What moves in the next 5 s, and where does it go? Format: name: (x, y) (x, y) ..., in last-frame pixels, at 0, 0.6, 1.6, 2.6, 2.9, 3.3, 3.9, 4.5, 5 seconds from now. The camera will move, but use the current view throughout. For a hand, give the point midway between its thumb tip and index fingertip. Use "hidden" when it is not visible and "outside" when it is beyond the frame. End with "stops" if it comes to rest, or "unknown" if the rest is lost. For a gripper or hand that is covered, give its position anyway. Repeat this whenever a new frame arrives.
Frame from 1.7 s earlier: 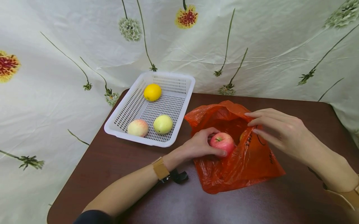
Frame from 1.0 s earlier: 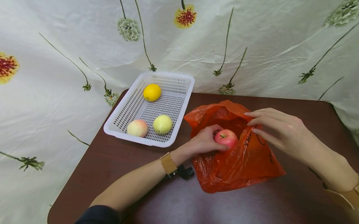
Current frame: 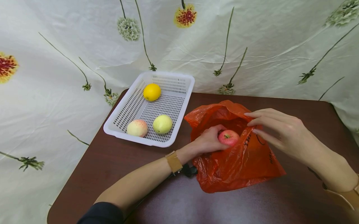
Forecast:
left hand: (222, 139) (222, 139) (215, 140) (206, 148) (202, 151) (197, 156) (185, 162) (171, 154) (167, 141)

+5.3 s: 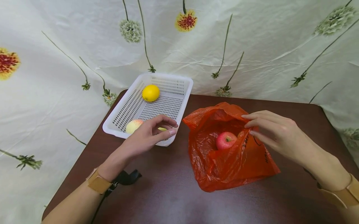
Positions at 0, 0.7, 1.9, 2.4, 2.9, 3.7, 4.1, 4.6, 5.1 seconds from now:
red plastic bag: (231, 151) (231, 151) (230, 152) (226, 152) (221, 150) (225, 149) (227, 150) (228, 151) (228, 152)
left hand: (168, 129) (178, 121) (184, 128) (183, 128) (183, 128) (184, 129) (183, 128) (182, 129) (180, 130)
right hand: (241, 132) (241, 132) (240, 131) (227, 144) (211, 162) (212, 163) (213, 162) (217, 164) (230, 170)

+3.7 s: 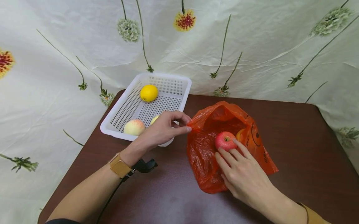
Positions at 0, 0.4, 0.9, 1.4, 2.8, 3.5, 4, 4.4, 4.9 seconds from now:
red plastic bag: (224, 148) (226, 149) (227, 150) (228, 152) (230, 150) (234, 148) (237, 148) (240, 148) (240, 150)
left hand: (184, 128) (183, 128) (181, 129) (180, 129) (179, 130) (175, 133) (173, 136) (174, 140) (174, 142)
right hand: (211, 163) (213, 162) (216, 164) (229, 169) (232, 153) (254, 141) (264, 139) (275, 133) (283, 130)

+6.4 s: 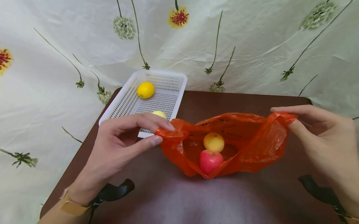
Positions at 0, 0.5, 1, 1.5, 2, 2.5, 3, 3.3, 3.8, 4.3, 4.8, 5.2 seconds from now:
red plastic bag: (224, 147) (225, 150) (223, 142) (222, 139) (217, 138) (211, 140) (208, 142) (209, 143) (212, 144) (213, 147) stops
left hand: (154, 137) (155, 128) (167, 98) (182, 88) (185, 89) (185, 94) (194, 110) (196, 116) (193, 127) (205, 141) (205, 134) (205, 127)
right hand: (272, 114) (274, 106) (265, 98) (254, 98) (241, 103) (220, 114) (214, 123) (216, 123) (221, 121) (213, 120) (209, 122) (207, 126)

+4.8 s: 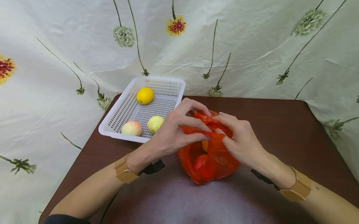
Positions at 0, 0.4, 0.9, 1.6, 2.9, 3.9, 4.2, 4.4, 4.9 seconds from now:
left hand: (202, 136) (202, 129) (201, 121) (195, 113) (200, 122) (192, 126) stops
right hand: (207, 125) (204, 129) (205, 132) (209, 124) (206, 131) (208, 133) (207, 135) (207, 136) (200, 138)

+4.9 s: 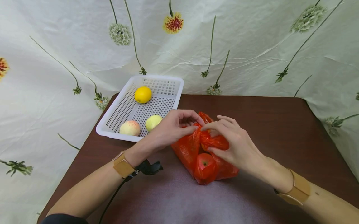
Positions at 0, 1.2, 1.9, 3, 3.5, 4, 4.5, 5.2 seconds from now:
left hand: (193, 126) (192, 127) (193, 127) (194, 126) (193, 124) (190, 117) (187, 117) (181, 116)
right hand: (199, 138) (197, 144) (201, 148) (206, 149) (207, 150) (208, 157) (211, 162) (226, 178)

